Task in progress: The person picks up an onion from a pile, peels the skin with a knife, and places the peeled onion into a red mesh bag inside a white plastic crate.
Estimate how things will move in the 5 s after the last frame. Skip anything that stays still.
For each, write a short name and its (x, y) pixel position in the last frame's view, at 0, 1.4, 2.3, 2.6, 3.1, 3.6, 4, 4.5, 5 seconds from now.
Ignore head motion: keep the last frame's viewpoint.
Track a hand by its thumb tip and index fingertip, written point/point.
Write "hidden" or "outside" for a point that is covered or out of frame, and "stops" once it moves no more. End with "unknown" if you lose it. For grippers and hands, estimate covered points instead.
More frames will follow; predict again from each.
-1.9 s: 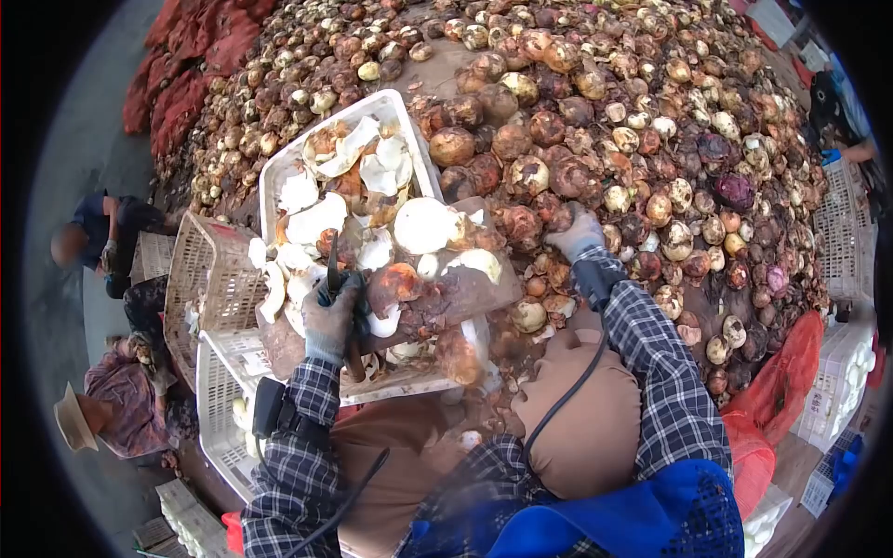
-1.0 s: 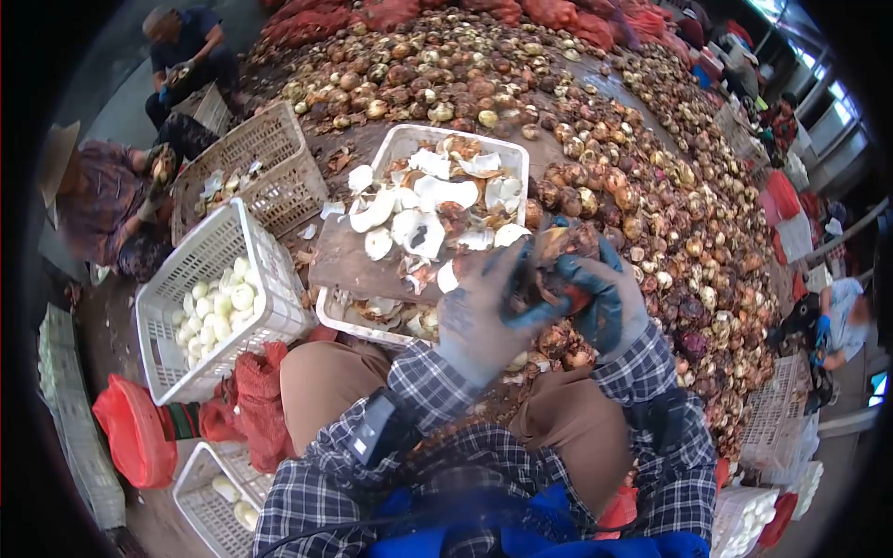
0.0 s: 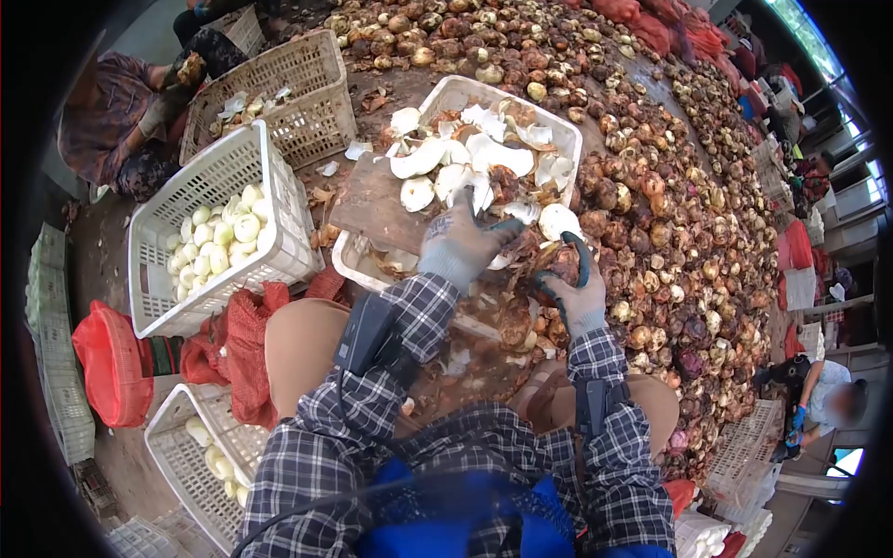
knife with wooden handle: (467, 209) (522, 291) (498, 274) (515, 251) (499, 275) (501, 258) (496, 252) (508, 251) hidden
large brown-skinned onion: (558, 265) (557, 279) (546, 278) (546, 283) (548, 283) (538, 260) (536, 259) (543, 267) (563, 293)
left hand: (504, 224)/(488, 218) (523, 316)/(515, 292) (503, 293)/(492, 285) (536, 272)/(519, 253) (520, 283)/(501, 267) (516, 262)/(517, 260) (504, 255)/(508, 258) (522, 270)/(519, 260) (535, 314)/(527, 289)
right hand: (544, 279)/(569, 240) (591, 263)/(587, 249) (566, 264)/(572, 247) (564, 269)/(571, 246) (575, 268)/(575, 250) (572, 273)/(573, 254) (552, 291)/(566, 253) (574, 272)/(571, 255) (600, 272)/(590, 256)

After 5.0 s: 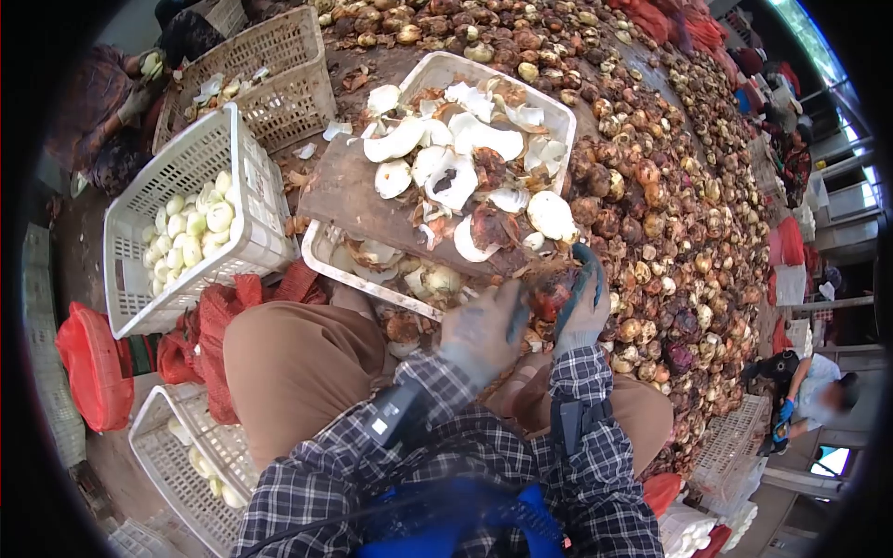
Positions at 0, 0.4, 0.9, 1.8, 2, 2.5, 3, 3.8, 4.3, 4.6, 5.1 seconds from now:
knife with wooden handle: hidden hidden hidden hidden hidden hidden hidden (502, 267) (490, 238) (535, 290) hidden
large brown-skinned onion: (553, 290) (552, 287) (545, 284) (554, 281) (551, 279) (553, 277) (564, 277) (548, 284) (557, 277) stops
left hand: (522, 315)/(514, 287) (523, 332)/(510, 299) (521, 321)/(505, 300) (513, 330)/(505, 310) (517, 321)/(506, 295) (515, 319)/(504, 292) (513, 308)/(489, 293) (513, 284)/(505, 275) (503, 247)/(485, 244) (536, 309)/(520, 296) (537, 321)/(522, 301)
right hand: (595, 269)/(584, 251) (588, 269)/(582, 252) (578, 263)/(576, 251) (574, 257)/(574, 248) (576, 255)/(579, 246) (575, 242)/(572, 239) (604, 250)/(582, 243) (582, 271)/(568, 267) (585, 248)/(572, 236) (598, 255)/(589, 242) (594, 255)/(589, 246)

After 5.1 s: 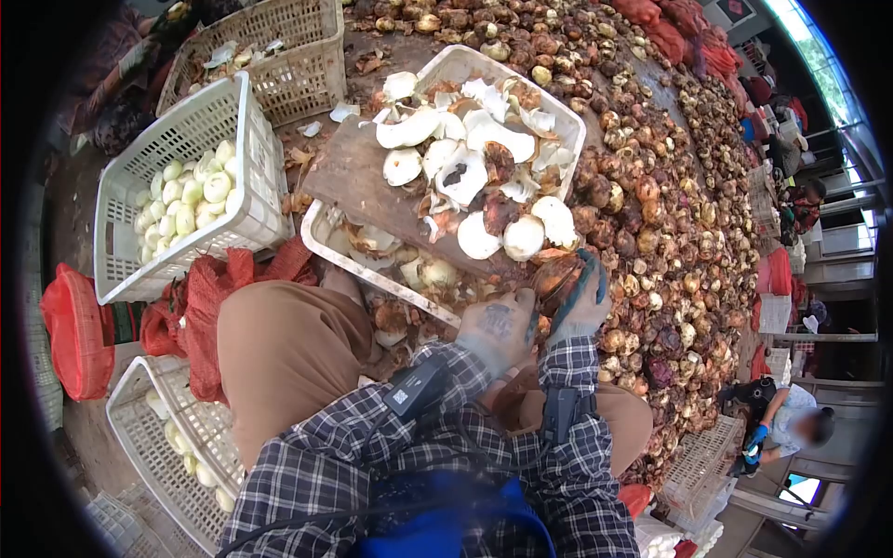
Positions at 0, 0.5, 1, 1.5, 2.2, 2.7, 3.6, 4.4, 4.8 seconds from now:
knife with wooden handle: hidden hidden hidden hidden (518, 276) (519, 258) (522, 185) (578, 289) (574, 273)
large brown-skinned onion: (558, 283) (554, 282) (560, 280) (563, 278) (559, 283) (569, 315) (611, 237) (644, 254) (650, 256)
left hand: (532, 324)/(519, 303) (524, 322)/(513, 289) (527, 326)/(516, 294) (526, 312)/(515, 288) (518, 296)/(501, 288) (519, 326)/(506, 305) (556, 201)/(552, 200) (545, 328)/(565, 272) (559, 319)/(575, 264)
right hand: (593, 264)/(588, 255) (582, 265)/(581, 257) (600, 264)/(586, 253) (594, 252)/(586, 243) (586, 282)/(580, 284) (611, 319)/(574, 292) (601, 276)/(657, 197) (677, 300)/(661, 203) (656, 311)/(679, 206)

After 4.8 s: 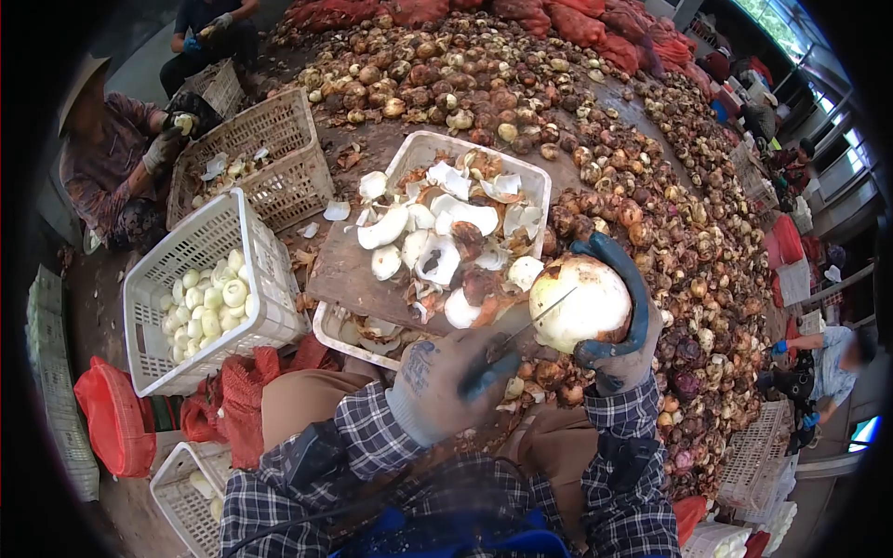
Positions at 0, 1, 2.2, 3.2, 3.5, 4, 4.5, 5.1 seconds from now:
knife with wooden handle: (513, 335) (537, 345) (533, 332) (514, 324) (524, 330) (517, 331) (502, 319) (513, 338)
left hand: (508, 375)/(512, 327) (505, 379)/(511, 320) (492, 365)/(509, 301) (476, 357)/(496, 292) (477, 368)/(507, 297) (473, 359)/(500, 293) (460, 357)/(486, 281) (459, 375)/(493, 304)
right hand: (582, 352)/(609, 244) (647, 300)/(597, 263) (646, 306)/(601, 265) (612, 316)/(597, 263) (605, 322)/(596, 262) (600, 327)/(588, 261) (544, 325)/(595, 254) (550, 333)/(578, 260)

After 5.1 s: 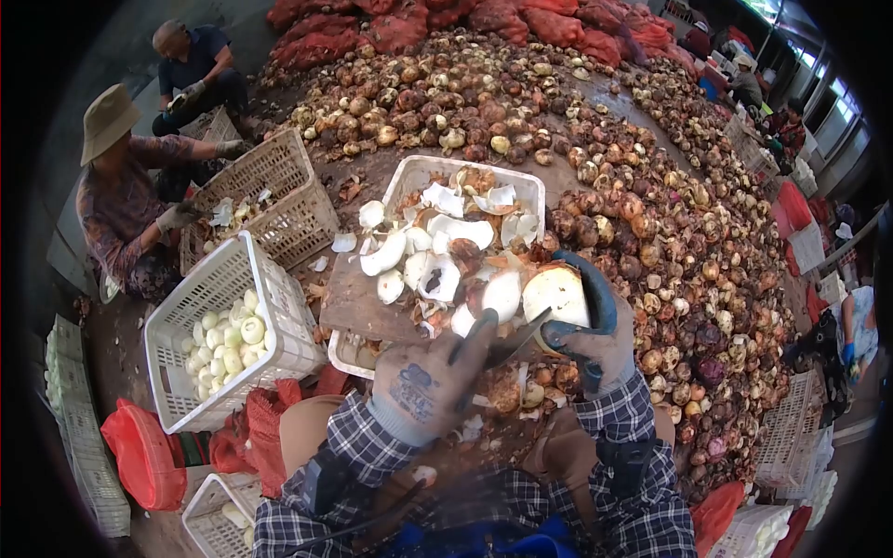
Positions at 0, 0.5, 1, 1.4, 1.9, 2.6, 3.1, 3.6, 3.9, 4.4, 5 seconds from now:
knife with wooden handle: (508, 345) (502, 348) (503, 343) (505, 355) (504, 355) (505, 361) (507, 361) (509, 363) (519, 358) (508, 361) (487, 353)
large brown-skinned onion: (557, 306) (556, 311) (548, 319) (548, 320) (557, 320) (548, 329) (546, 329) (574, 318) (588, 312) (566, 320) (546, 334)
left hand: (461, 385)/(484, 314) (463, 378)/(485, 318) (461, 365)/(482, 307) (464, 387)/(499, 337) (469, 392)/(495, 335) (474, 395)/(494, 343) (472, 395)/(497, 344) (469, 388)/(501, 347) (474, 393)/(500, 337) (470, 376)/(484, 326) (456, 368)/(467, 313)
right hand: (542, 335)/(565, 261) (546, 344)/(564, 264) (527, 364)/(554, 267) (526, 366)/(563, 265) (538, 362)/(571, 258) (530, 373)/(555, 273) (530, 369)/(554, 267) (559, 361)/(582, 252) (626, 330)/(586, 274) (619, 314)/(564, 280) (578, 338)/(537, 294)

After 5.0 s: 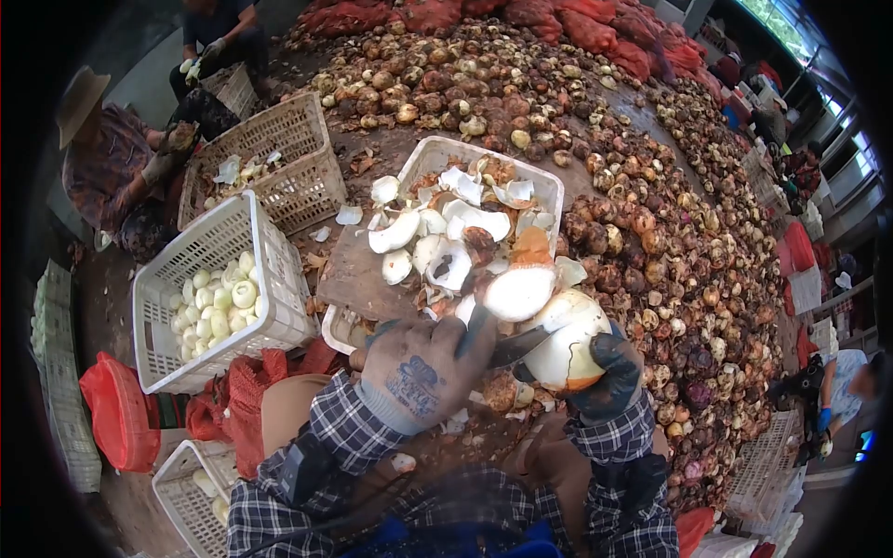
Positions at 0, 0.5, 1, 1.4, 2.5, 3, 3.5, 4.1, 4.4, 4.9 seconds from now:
knife with wooden handle: (502, 352) (507, 336) (507, 333) (488, 311) (478, 351) (475, 330) (467, 322) (461, 315) (458, 313) (450, 334)
large brown-skinned onion: (565, 339) (560, 319) (557, 323) (558, 335) (539, 344) (536, 343) (490, 315) (496, 311) (508, 310) (573, 293)
left hand: (466, 363)/(488, 307) (472, 365)/(507, 293) (475, 379)/(515, 303) (472, 366)/(497, 290) (454, 367)/(498, 309) (471, 367)/(493, 309) (464, 338)/(460, 308) (473, 336)/(464, 325) (467, 324)/(461, 318) (476, 300)/(485, 309)
right hand: (599, 347)/(559, 296) (531, 356)/(572, 276) (534, 361)/(569, 281) (554, 364)/(554, 288) (529, 391)/(533, 296) (526, 383)/(533, 299) (480, 352)/(504, 274) (471, 332)/(525, 282) (497, 328)/(521, 282) (625, 295)/(581, 264)

